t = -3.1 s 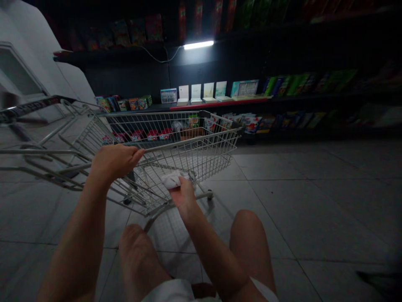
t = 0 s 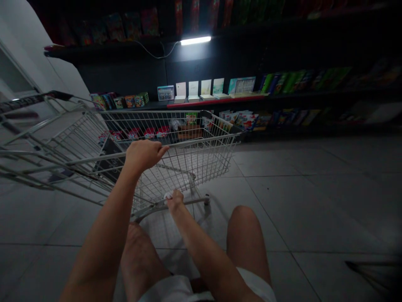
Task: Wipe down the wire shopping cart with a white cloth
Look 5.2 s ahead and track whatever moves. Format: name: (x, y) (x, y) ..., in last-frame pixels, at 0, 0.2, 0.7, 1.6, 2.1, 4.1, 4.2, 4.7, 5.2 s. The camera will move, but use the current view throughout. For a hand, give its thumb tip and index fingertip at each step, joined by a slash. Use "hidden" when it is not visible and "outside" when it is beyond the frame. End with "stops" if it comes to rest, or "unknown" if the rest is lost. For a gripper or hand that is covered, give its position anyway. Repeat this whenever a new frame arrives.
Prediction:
wire shopping cart: (142, 160) (143, 159) (142, 159) (138, 158) (136, 161) (134, 159) (134, 159) stops
white cloth: (170, 196) (165, 182) (184, 163) (190, 147) (220, 142) (212, 181) (214, 180) (212, 180) (229, 160)
left hand: (170, 147)/(158, 153) (168, 148)/(157, 154) (167, 148)/(155, 155) (163, 157)/(147, 158) (149, 153)/(138, 158) (185, 160)/(167, 158) stops
right hand: (172, 176)/(169, 176) (170, 178)/(172, 181) (188, 165)/(184, 156) (191, 145)/(186, 144) (219, 147)/(212, 142) (212, 178)/(216, 176) (214, 179)/(218, 176) (207, 180)/(217, 176) (224, 160)/(227, 159)

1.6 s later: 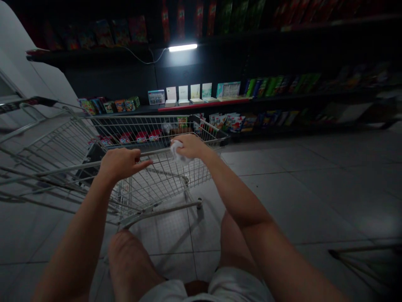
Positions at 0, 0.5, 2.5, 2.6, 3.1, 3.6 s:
white cloth: (178, 151) (206, 145) (202, 183) (204, 182) (203, 183) (217, 162)
left hand: (151, 162)/(136, 164) (137, 158)/(126, 164) (173, 164)/(156, 162) stops
right hand: (179, 149)/(174, 148) (206, 150)/(199, 146) (202, 181)/(206, 178) (204, 181)/(207, 178) (197, 182)/(207, 178) (213, 162)/(215, 161)

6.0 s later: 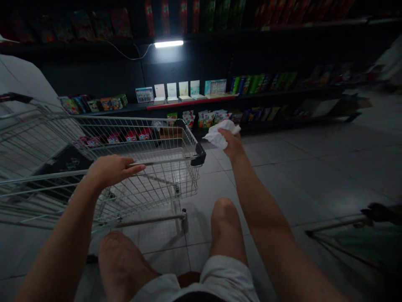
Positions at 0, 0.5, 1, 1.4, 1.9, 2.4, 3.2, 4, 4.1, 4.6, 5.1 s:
wire shopping cart: (106, 166) (106, 167) (102, 169) (100, 170) (99, 170) (99, 170) (97, 167) (115, 158) (119, 156) (134, 151) (141, 150)
white cloth: (220, 133) (194, 186) (180, 208) (180, 205) (196, 185) (170, 148) (168, 169) (173, 149) (183, 142) (167, 169) (148, 192)
left hand: (144, 165)/(130, 169) (200, 164)/(185, 167) (194, 163)/(180, 165) (193, 163)/(179, 166) (190, 170)/(179, 164) (177, 170)/(162, 167) (171, 193)/(153, 188) (154, 196)/(139, 193) (156, 191)/(141, 192) (149, 174)/(137, 182) (147, 170)/(140, 176)
right hand: (213, 130)/(214, 128) (193, 186)/(195, 183) (181, 206)/(181, 198) (182, 206)/(179, 200) (195, 185)/(195, 181) (175, 154)/(171, 153) (170, 174)/(172, 170) (175, 155)/(173, 150) (179, 148)/(179, 143) (173, 173)/(168, 170) (152, 191)/(148, 186)

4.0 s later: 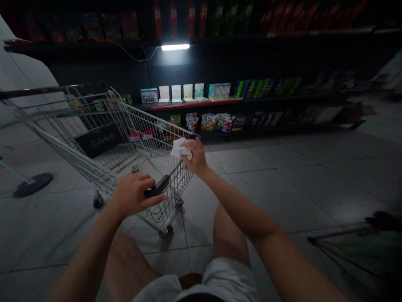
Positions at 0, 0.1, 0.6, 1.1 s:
wire shopping cart: (126, 155) (129, 153) (143, 150) (149, 149)
white cloth: (180, 149) (190, 143) (173, 169) (153, 191)
left hand: (162, 194)/(146, 191) (164, 190)/(149, 190) (157, 173)/(143, 180) (155, 168)/(147, 175)
right hand: (182, 155)/(180, 150) (186, 148)/(186, 144) (178, 173)/(174, 170) (157, 191)/(153, 185)

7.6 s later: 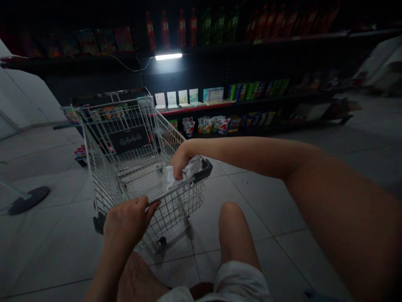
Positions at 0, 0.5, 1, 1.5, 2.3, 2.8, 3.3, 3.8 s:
white cloth: (182, 170) (189, 170) (185, 172) (214, 166) (190, 202) (198, 212) (198, 210) (193, 212)
left hand: (156, 204)/(142, 212) (142, 206)/(127, 214) (128, 209)/(113, 216) (159, 196)/(151, 181) (183, 189)/(170, 188) stops
right hand: (169, 155)/(174, 160) (178, 154)/(182, 161) (178, 176)/(181, 175) (214, 167)/(210, 168) (191, 202)/(191, 194) (198, 212)/(197, 206) (198, 216)/(195, 210) (195, 216)/(193, 210)

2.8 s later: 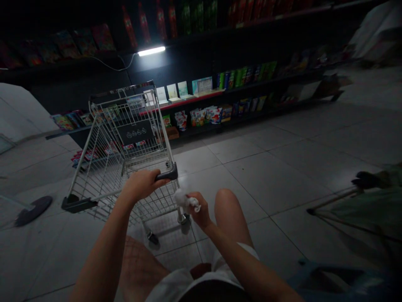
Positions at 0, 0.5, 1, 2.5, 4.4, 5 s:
white cloth: (187, 200) (189, 199) (185, 201) (165, 164) (157, 158) (157, 185)
left hand: (167, 180)/(157, 181) (167, 180)/(156, 181) (167, 180)/(156, 181) (165, 182)/(158, 182) (144, 194)/(141, 197) (147, 192)/(144, 195)
right hand: (187, 200)/(185, 194) (189, 204)/(186, 199) (186, 204)/(185, 200) (166, 163)/(161, 162) (154, 165)/(156, 155) (157, 187)/(155, 182)

